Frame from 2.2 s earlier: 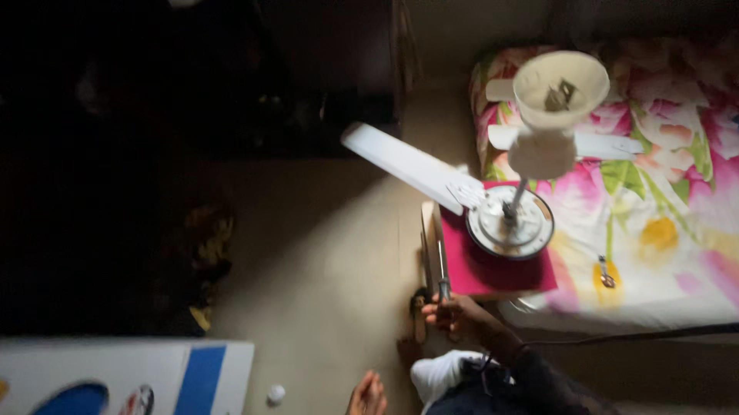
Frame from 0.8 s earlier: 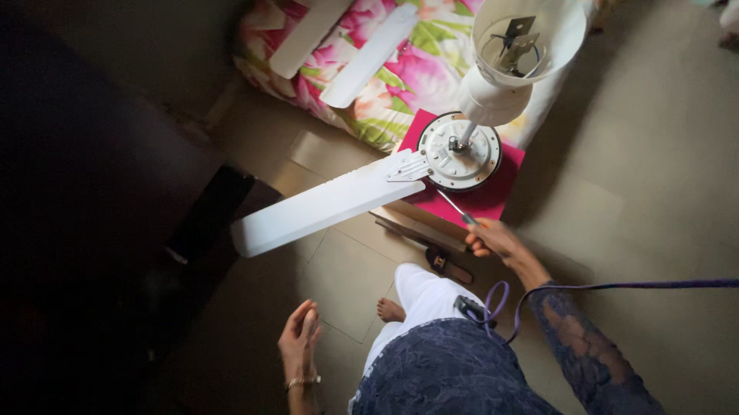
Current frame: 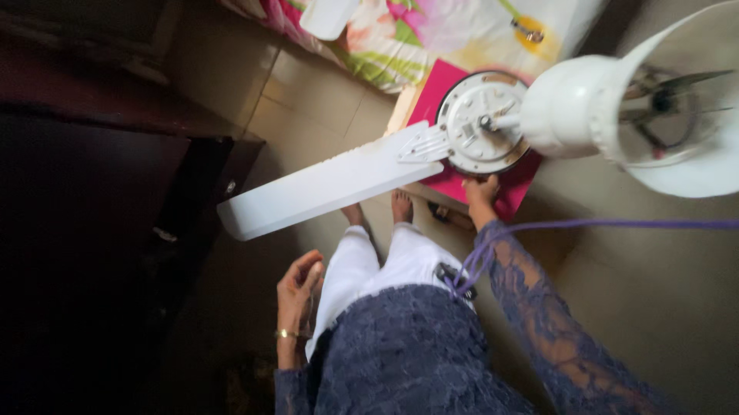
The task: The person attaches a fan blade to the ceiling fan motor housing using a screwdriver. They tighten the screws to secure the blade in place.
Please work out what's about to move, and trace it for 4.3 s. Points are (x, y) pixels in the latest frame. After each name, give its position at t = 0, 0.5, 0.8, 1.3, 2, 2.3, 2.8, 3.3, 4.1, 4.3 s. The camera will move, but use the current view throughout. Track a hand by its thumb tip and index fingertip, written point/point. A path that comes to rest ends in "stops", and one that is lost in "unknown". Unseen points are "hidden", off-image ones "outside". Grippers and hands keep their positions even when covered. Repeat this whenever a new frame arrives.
left hand: (320, 267)/(318, 256) (307, 205)/(307, 194) (331, 197)/(332, 188) (328, 201)/(329, 193) (331, 202)/(330, 194) (334, 200)/(334, 192) (333, 205)/(332, 196) (331, 204)/(329, 195) (339, 208)/(339, 197) (341, 206)/(341, 195)
right hand: (461, 175)/(480, 167) (444, 221)/(444, 224) (419, 264)/(435, 247) (427, 273)/(443, 257) (433, 283)/(460, 283) (435, 282)/(462, 285) (434, 285)/(456, 278) (434, 292)/(436, 267) (432, 296)/(435, 267) (433, 303)/(436, 273)

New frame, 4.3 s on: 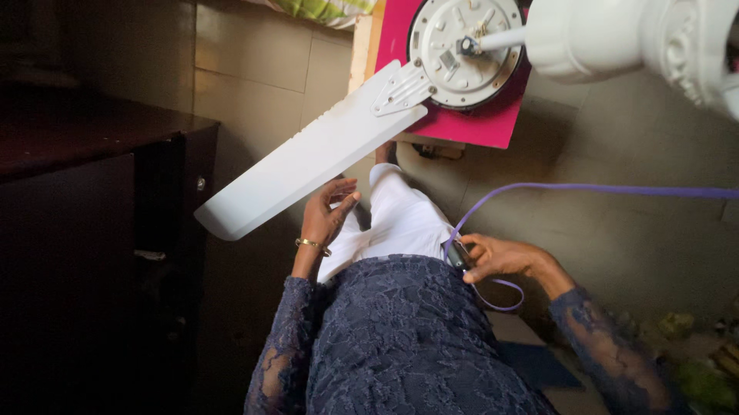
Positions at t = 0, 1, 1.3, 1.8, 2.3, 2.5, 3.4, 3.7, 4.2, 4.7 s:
white fan blade: (314, 151) (304, 160) (289, 163) (275, 173) (272, 174) (276, 176) (291, 176) (291, 178) (294, 190) (275, 190)
left hand: (360, 196)/(354, 182) (332, 148)/(317, 150) (325, 151)/(317, 154) (326, 155)/(318, 163) (329, 156)/(320, 164) (329, 157)/(319, 165) (326, 150)/(319, 154) (325, 154)/(317, 160) (340, 161)/(325, 174) (344, 148)/(333, 162)
right hand: (470, 281)/(460, 247) (408, 99)/(410, 87) (409, 96)/(409, 91) (413, 96)/(411, 96) (413, 99)/(411, 97) (418, 102)/(415, 101) (413, 88)/(412, 85) (411, 93)/(412, 92) (418, 103)/(415, 105) (413, 97)/(404, 94)

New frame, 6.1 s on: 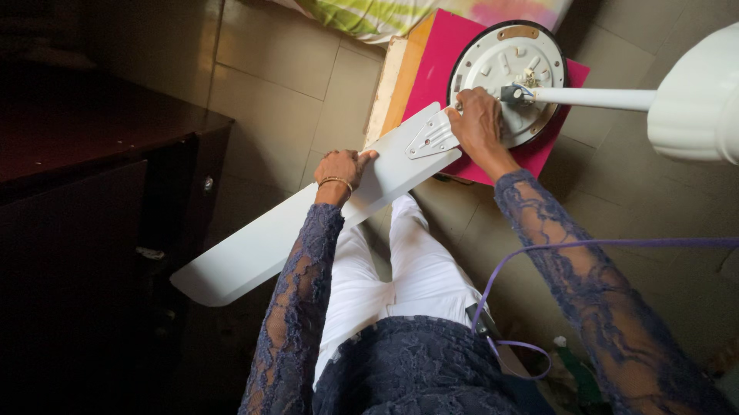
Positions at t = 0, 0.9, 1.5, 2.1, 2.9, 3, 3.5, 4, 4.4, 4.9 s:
right hand: (452, 112)/(458, 101) (457, 108)/(452, 108) (455, 108)/(450, 108) (453, 111)/(450, 103) (447, 112)/(451, 105) (449, 110)/(450, 106) (449, 113)/(453, 106) (449, 120)/(453, 112) stops

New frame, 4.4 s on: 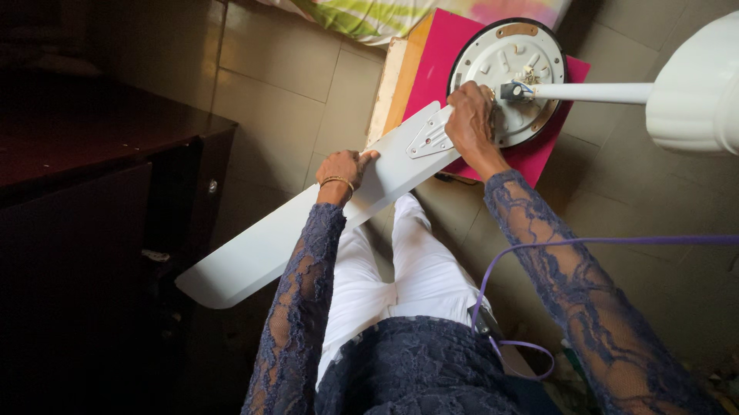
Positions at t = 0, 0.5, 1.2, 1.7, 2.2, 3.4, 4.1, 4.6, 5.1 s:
right hand: (454, 111)/(450, 101) (454, 111)/(452, 101) (461, 109)/(454, 106) (482, 116)/(478, 108) (487, 132)/(482, 126) (465, 125)/(470, 122) (469, 128)/(477, 128) (471, 132)/(465, 128) (466, 126)/(465, 124)

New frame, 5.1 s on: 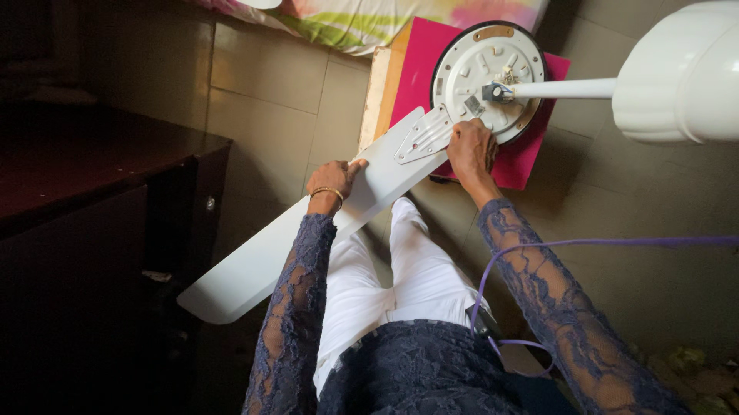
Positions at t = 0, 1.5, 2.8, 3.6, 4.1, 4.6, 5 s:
right hand: (456, 132)/(455, 131) (456, 137)/(454, 136) (454, 138)/(459, 139) (459, 142)/(458, 136) (453, 144)/(456, 137) (452, 144)/(458, 138) (453, 142)/(464, 147)

